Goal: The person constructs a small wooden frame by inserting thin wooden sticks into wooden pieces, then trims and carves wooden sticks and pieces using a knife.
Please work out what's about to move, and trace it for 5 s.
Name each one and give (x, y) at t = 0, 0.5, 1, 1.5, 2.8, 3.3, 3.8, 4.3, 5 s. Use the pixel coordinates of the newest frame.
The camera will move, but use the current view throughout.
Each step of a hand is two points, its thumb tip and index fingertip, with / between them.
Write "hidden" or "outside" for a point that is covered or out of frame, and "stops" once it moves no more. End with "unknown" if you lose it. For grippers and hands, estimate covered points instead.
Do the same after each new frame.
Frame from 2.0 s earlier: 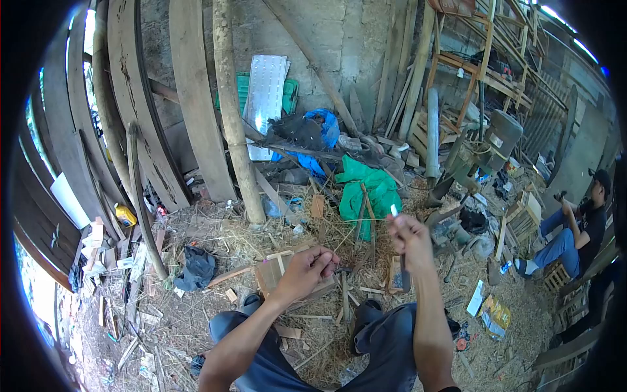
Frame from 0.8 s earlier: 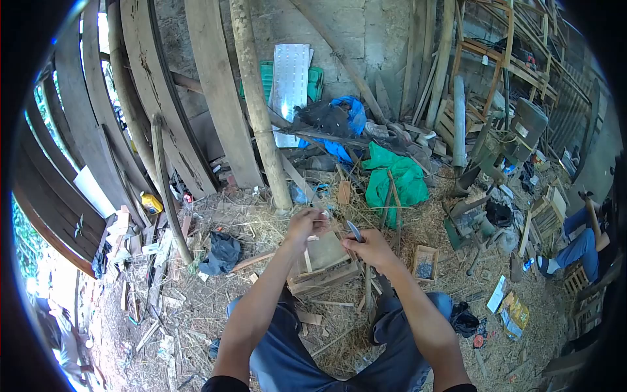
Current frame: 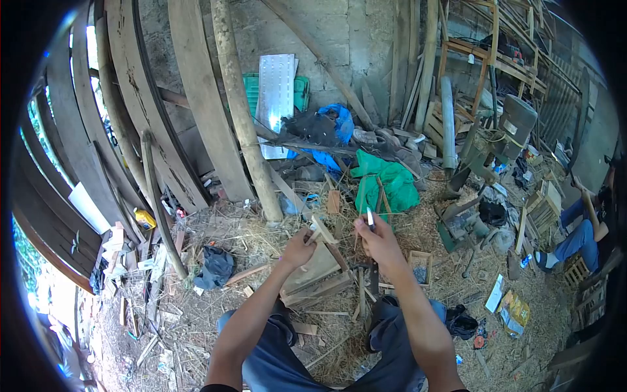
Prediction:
small knife with dark handle: (373, 238) (373, 262) (359, 267) (354, 270) hidden hidden hidden hidden hidden
thin wooden stick: (360, 227) (394, 222) (383, 228) (381, 232) (374, 245) (373, 244) (368, 240) (359, 228) (362, 212)
small H-shaped wooden frame: (315, 233) (303, 234) (293, 238) (290, 238) (277, 238) (278, 238) (284, 241) (297, 256) (312, 272)
left hand: (313, 243)/(312, 234) (332, 248)/(331, 244) (333, 253)/(333, 241) (335, 254)/(332, 249) (329, 250)/(321, 246) (328, 251)/(321, 247) (336, 250)/(327, 247) (330, 248)/(328, 242) (342, 256)/(333, 246)
right hand: (356, 222)/(355, 225) (374, 223)/(371, 223) (367, 231)/(364, 231) (363, 235)/(364, 237) (345, 241)/(350, 241) (345, 240)/(350, 241) (340, 236)/(345, 239) (355, 228)/(356, 233) (349, 232)/(350, 232)

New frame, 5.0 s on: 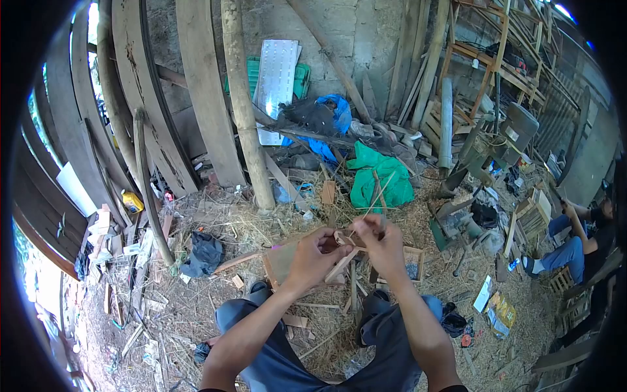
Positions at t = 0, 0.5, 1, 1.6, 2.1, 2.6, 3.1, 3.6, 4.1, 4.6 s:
thin wooden stick: (373, 204) (369, 207) (355, 199) (324, 178) (330, 179) (354, 194) (358, 196) (359, 194) (361, 192) (360, 205)
small H-shaped wooden frame: (339, 265) (352, 272) (354, 259) (342, 233) (344, 231) (367, 219) (372, 223) (373, 222) (373, 217) (340, 225)
left hand: (350, 248)/(339, 237) (355, 251)/(345, 245) (349, 236)/(347, 232) (325, 219)/(328, 219) (328, 221)/(331, 224) (341, 244)/(344, 243) (343, 255)/(344, 250) (343, 252)/(342, 248) (344, 250)/(342, 241) (317, 220)/(314, 204)
right hand: (359, 223)/(359, 224) (364, 222)/(364, 223) (375, 219)/(376, 220) (340, 246)/(346, 244) (342, 241)/(346, 242) (362, 231)/(363, 233) (363, 240)/(368, 237) (364, 239)/(368, 237) (364, 231)/(367, 234) (368, 233)/(373, 224)

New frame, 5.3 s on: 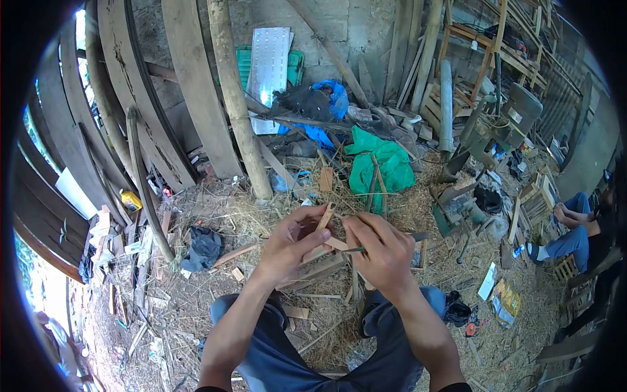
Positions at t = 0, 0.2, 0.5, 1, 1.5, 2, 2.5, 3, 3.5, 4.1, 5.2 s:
small knife with dark handle: (377, 245) (373, 243) (373, 242) (373, 237) (374, 240) (376, 239) (368, 240) (432, 238) (408, 252) (407, 250) hidden
thin wooden stick: (366, 217) (364, 216) (361, 215) (353, 214) (350, 214) (349, 214) (347, 214) (346, 214) (339, 200) (343, 198) (343, 190)
small H-shaped wooden frame: (339, 245) (341, 245) (342, 240) (343, 238) (342, 238) (341, 237) (339, 237) (328, 232) (319, 220) (321, 218) (327, 211)
left hand: (326, 230)/(331, 212) (326, 224)/(328, 207) (323, 218)/(329, 203) (323, 215)/(327, 211) (322, 214)/(326, 210) (323, 214)/(328, 203) (326, 219)/(331, 206) (289, 201)/(297, 191) (281, 193)/(289, 182) (279, 193)/(284, 182) (280, 194)/(282, 184)
right hand: (355, 233)/(351, 221) (351, 231)/(351, 221) (352, 231)/(355, 228) (350, 223)/(353, 222) (350, 225)/(352, 222) (349, 222)/(350, 217) (347, 223)/(349, 218) (413, 207)/(420, 194) (376, 229)/(380, 221) (382, 225)/(384, 216) (395, 201)/(390, 206)

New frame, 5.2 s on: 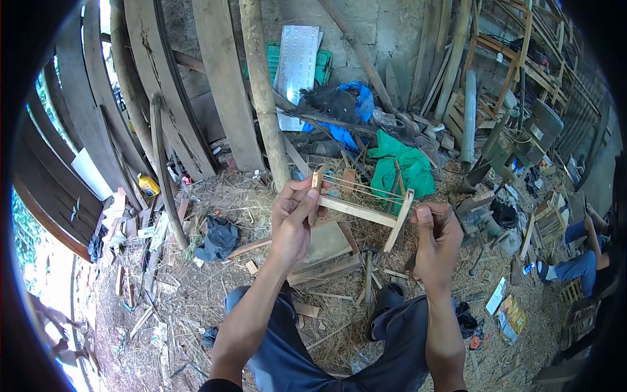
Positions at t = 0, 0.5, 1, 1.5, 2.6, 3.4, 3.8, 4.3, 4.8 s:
small knife with dark handle: hidden (441, 230) (403, 240) (375, 238) (354, 223) (361, 228) (373, 237) (379, 225) (378, 230)
small H-shaped wooden frame: (358, 211) (349, 214) (361, 237) (357, 249) (324, 249) (334, 250) (343, 233) (353, 251) (353, 253)
left hand: (313, 190)/(316, 180) (309, 188)/(312, 180) (349, 214)/(346, 208) (352, 218)/(351, 210) (338, 205)/(335, 203) (347, 205)/(343, 199) (342, 200)/(351, 204) (355, 224)/(362, 224) (363, 233)/(367, 233)
right hand: (425, 206)/(419, 211) (429, 203)/(436, 199) (370, 224)/(375, 218) (363, 227)/(367, 222) (340, 226)/(342, 218) (350, 223)/(352, 214) (375, 226)/(365, 210) (373, 223)/(375, 222) (375, 229)/(377, 231)

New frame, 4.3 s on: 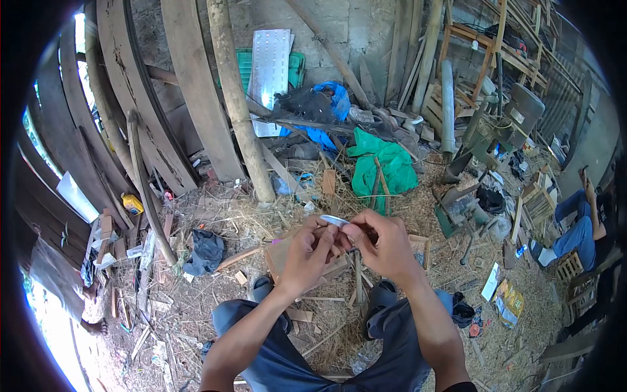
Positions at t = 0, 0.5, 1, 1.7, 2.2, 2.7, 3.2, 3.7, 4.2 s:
small knife with dark handle: (357, 228) (356, 234) (360, 223) (355, 237) (361, 230) (375, 204) (349, 230) (381, 211) (340, 237)
small H-shaped wooden frame: (333, 257) (331, 260) (330, 256) (329, 277) (328, 278) (326, 258) (327, 259) (325, 251) (313, 256)
left hand: (332, 229)/(339, 228) (340, 238)/(345, 238) (340, 225)/(345, 229) (336, 243)/(343, 246) (338, 236)/(342, 243) (335, 234)/(339, 239) (339, 232)/(341, 233) (323, 225)/(329, 228) (298, 208)/(302, 204)
right hand: (349, 227)/(352, 226) (353, 234)/(355, 234) (357, 222)/(363, 224) (349, 240)/(351, 240) (354, 229)/(356, 234) (367, 209)/(370, 218) (347, 228)/(350, 236) (376, 203)/(374, 209) (321, 240)/(329, 228)

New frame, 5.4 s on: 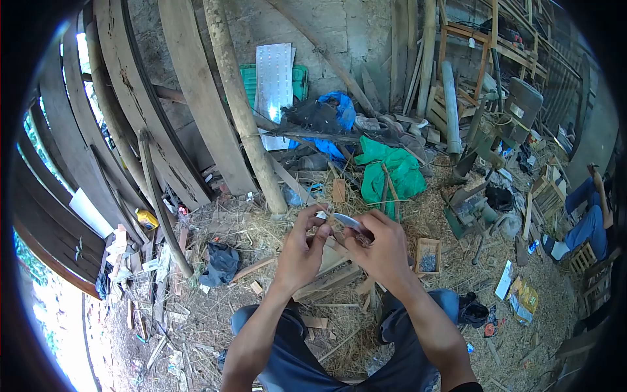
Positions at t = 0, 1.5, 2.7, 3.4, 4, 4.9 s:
small knife with dark handle: (362, 230) (367, 245) hidden (376, 242) hidden hidden
thin wooden stick: hidden hidden (331, 202) (338, 201) (344, 201) (343, 210)
small H-shaped wooden frame: (340, 248) (329, 241) (334, 227) (338, 249) (345, 225) (335, 232)
left hand: (327, 228)/(325, 209) (313, 217)/(314, 200) (290, 210)/(289, 197) (333, 238)/(332, 227) (306, 218)/(303, 210) (289, 211)/(290, 206)
right hand: (349, 234)/(356, 225) (353, 240)/(350, 230) (366, 217)/(367, 198) (345, 238)/(353, 222) (382, 202)/(374, 201) (410, 225)/(405, 227)

